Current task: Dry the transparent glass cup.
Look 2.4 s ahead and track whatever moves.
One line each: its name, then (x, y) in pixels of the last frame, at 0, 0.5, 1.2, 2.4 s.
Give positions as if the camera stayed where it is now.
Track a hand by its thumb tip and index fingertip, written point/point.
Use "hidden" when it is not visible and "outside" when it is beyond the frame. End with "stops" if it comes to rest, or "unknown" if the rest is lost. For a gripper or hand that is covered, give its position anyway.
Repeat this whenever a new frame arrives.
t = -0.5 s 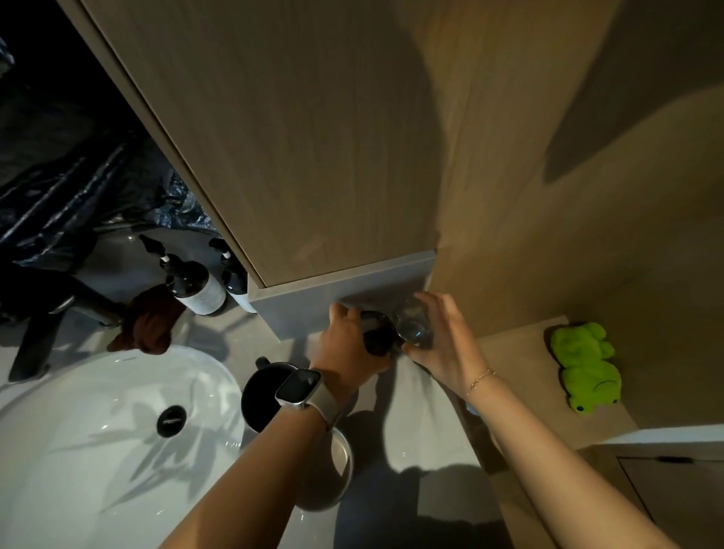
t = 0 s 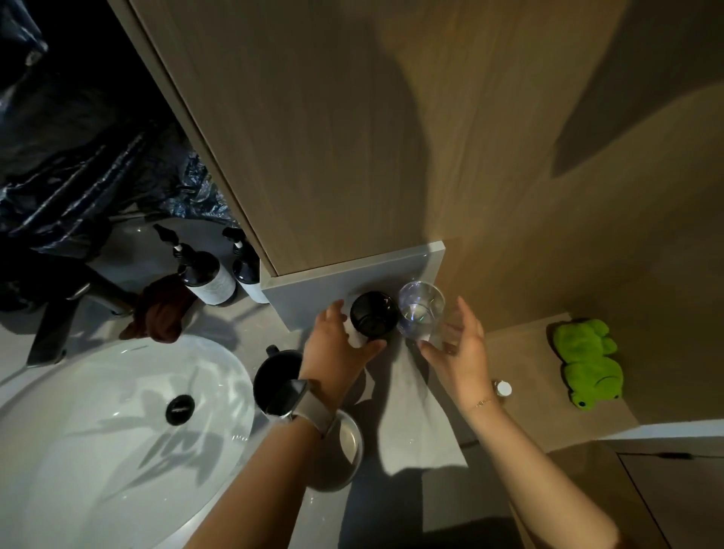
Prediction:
black mug: (278, 384) (289, 384) (269, 385) (262, 343)
white mug: (336, 451) (327, 452) (338, 409) (319, 335)
left hand: (380, 341)/(345, 300) (260, 357)/(290, 348) (249, 418)/(242, 447) (269, 378)/(280, 388)
right hand: (417, 346)/(452, 302) (305, 514)/(343, 426) (315, 473)/(316, 460) (324, 368)/(318, 373)

